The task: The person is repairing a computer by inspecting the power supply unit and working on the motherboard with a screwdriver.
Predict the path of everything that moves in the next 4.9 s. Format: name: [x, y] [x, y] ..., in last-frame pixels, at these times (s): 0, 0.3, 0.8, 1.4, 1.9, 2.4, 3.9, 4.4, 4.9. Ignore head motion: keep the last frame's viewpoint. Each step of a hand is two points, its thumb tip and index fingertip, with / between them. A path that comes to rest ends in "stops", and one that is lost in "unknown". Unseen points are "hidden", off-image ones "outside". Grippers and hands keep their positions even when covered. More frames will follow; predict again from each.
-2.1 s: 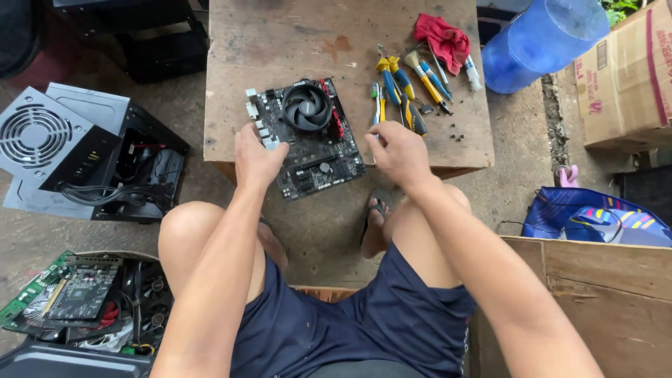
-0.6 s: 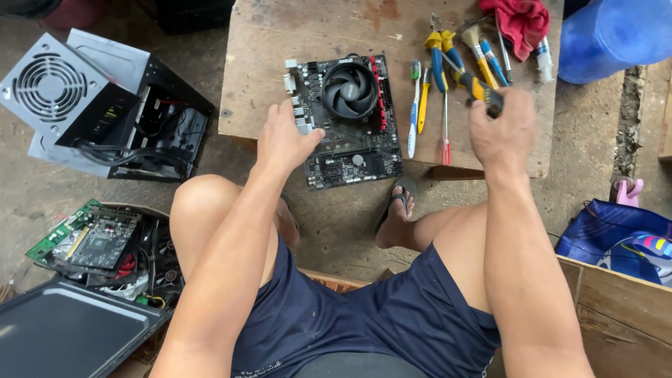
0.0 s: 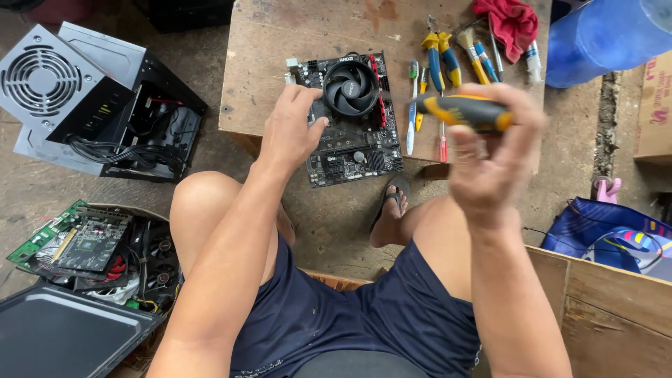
black and yellow screwdriver: [454, 110] [367, 118] [362, 104] [361, 91] [355, 84] [354, 93] [365, 96] [371, 101] [368, 95]
left hand: [323, 121]/[320, 94] [326, 121]/[335, 106] [328, 128]/[341, 120] [330, 100]/[325, 69] [333, 97]/[328, 69] [336, 99]/[332, 68] [321, 122]/[330, 77] stops
right hand: [460, 132]/[489, 94] [362, 131]/[380, 88] [359, 115]/[375, 74] [342, 83]/[381, 79] [335, 88]/[372, 72] [382, 52]/[354, 88] [347, 111]/[359, 72] [356, 79]/[399, 82] [351, 99]/[377, 85]

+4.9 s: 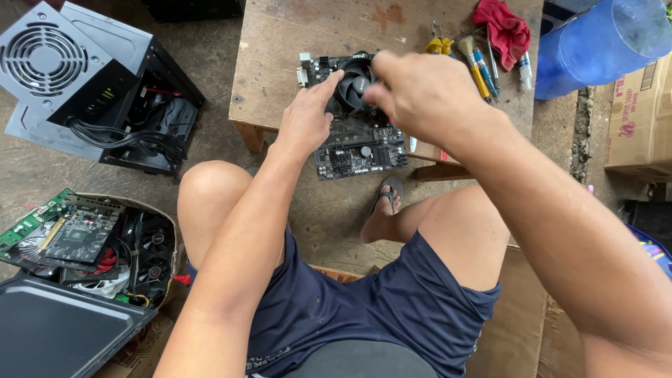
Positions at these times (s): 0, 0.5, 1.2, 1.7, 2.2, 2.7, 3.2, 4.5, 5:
right hand: [366, 93]/[391, 82] [367, 95]/[384, 81] [375, 87]/[382, 59] [361, 86]/[395, 62] [373, 67]/[416, 69] [372, 74]/[408, 76] [368, 86]/[398, 71] [370, 96]/[378, 58] [372, 96]/[382, 56]

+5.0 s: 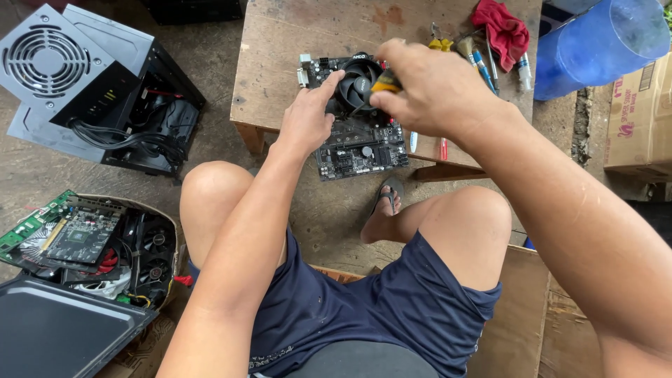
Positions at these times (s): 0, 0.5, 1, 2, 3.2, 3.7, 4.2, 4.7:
black and yellow screwdriver: [385, 84] [391, 79] [381, 86] [384, 90] [375, 91] [370, 76] [386, 78] [379, 72]
left hand: [325, 116]/[341, 69] [324, 116]/[340, 70] [325, 114]/[342, 68] [323, 116]/[340, 69] [323, 108]/[315, 69] [331, 132]/[284, 89] [319, 128]/[292, 93] [319, 127]/[292, 93]
right hand: [373, 95]/[383, 55] [367, 80]/[411, 67] [368, 65]/[408, 66] [377, 69]/[409, 73] [375, 100]/[379, 78] [369, 57]/[361, 59] [376, 56]/[380, 107] [373, 51]/[377, 99]

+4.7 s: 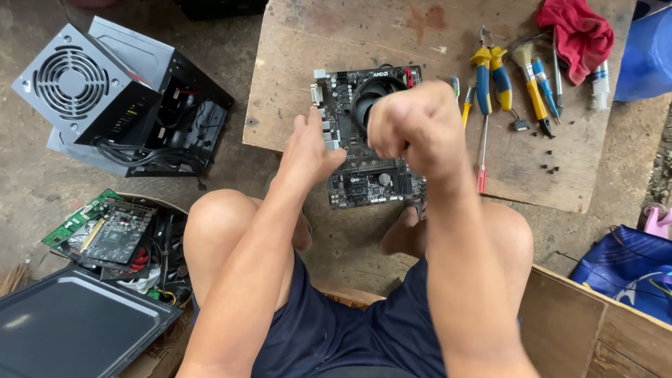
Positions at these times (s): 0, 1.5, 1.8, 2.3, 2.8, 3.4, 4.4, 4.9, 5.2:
black and yellow screwdriver: [397, 128] [412, 161] [518, 107] [563, 114] [525, 109] [521, 113] [511, 114] [506, 125] [497, 126]
left hand: [339, 153]/[312, 111] [339, 145]/[319, 112] [325, 140]/[317, 122] [320, 121]/[325, 84] [322, 113]/[330, 79] [329, 99]/[351, 72] [349, 87]/[368, 65] [407, 125]/[419, 99] [412, 132]/[427, 108]
right hand: [389, 106]/[393, 156] [371, 169]/[421, 141] [540, 118]/[552, 98] [560, 129]/[619, 98] [506, 120]/[581, 75] [499, 123]/[552, 78] [486, 124]/[533, 83] [480, 135]/[526, 96] [474, 134]/[517, 103]

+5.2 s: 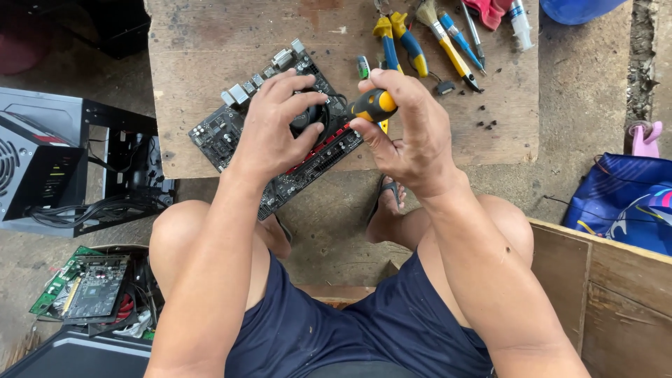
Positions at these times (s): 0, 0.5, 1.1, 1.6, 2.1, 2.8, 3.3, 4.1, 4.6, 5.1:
black and yellow screwdriver: [369, 107] [403, 91] [433, 98] [406, 91] [390, 84] [369, 94] [389, 109] [354, 121] [334, 115] [340, 112]
left hand: [320, 125]/[325, 98] [330, 113]/[336, 95] [328, 92]/[319, 107] [313, 95]/[317, 104] [326, 86]/[323, 95] [328, 138]/[301, 75] [318, 160]/[317, 93] [321, 157]/[318, 92] stops
right hand: [353, 120]/[375, 80] [392, 102]/[423, 70] [410, 106]/[452, 65] [382, 104]/[415, 59] [372, 97]/[394, 58] [345, 99]/[370, 66] [367, 123]/[394, 87] [355, 130]/[334, 111] [324, 101]/[353, 147] [340, 71]/[337, 127]

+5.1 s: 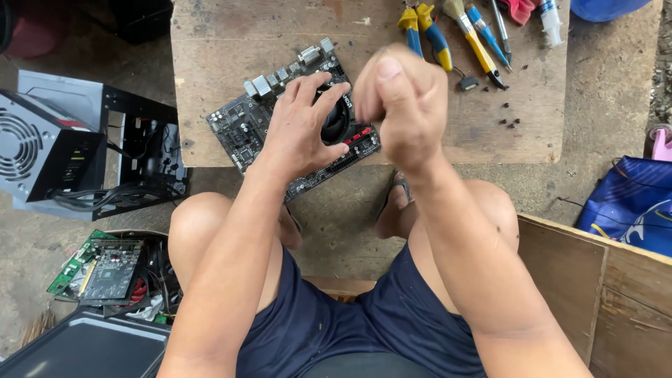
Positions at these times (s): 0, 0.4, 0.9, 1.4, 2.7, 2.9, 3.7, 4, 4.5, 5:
black motherboard with CPU fan: [293, 123] [293, 123] [293, 127] [290, 139] [288, 134] [286, 134] [287, 133] [286, 136] [287, 132] [284, 141]
left hand: [344, 149]/[344, 85] [347, 149]/[345, 86] [366, 124]/[364, 98] [375, 130]/[373, 133] [388, 120]/[387, 90] [384, 122]/[379, 97] [386, 123]/[376, 106] [384, 123]/[376, 107] [387, 120]/[374, 106] [384, 139]/[366, 100]
right hand: [381, 63]/[371, 120] [383, 86]/[367, 82] [355, 106]/[379, 77] [349, 103]/[404, 92] [360, 90]/[431, 78] [377, 115]/[380, 91] [364, 86]/[422, 99] [373, 113]/[384, 71] [364, 90]/[428, 70] [366, 86]/[416, 77]

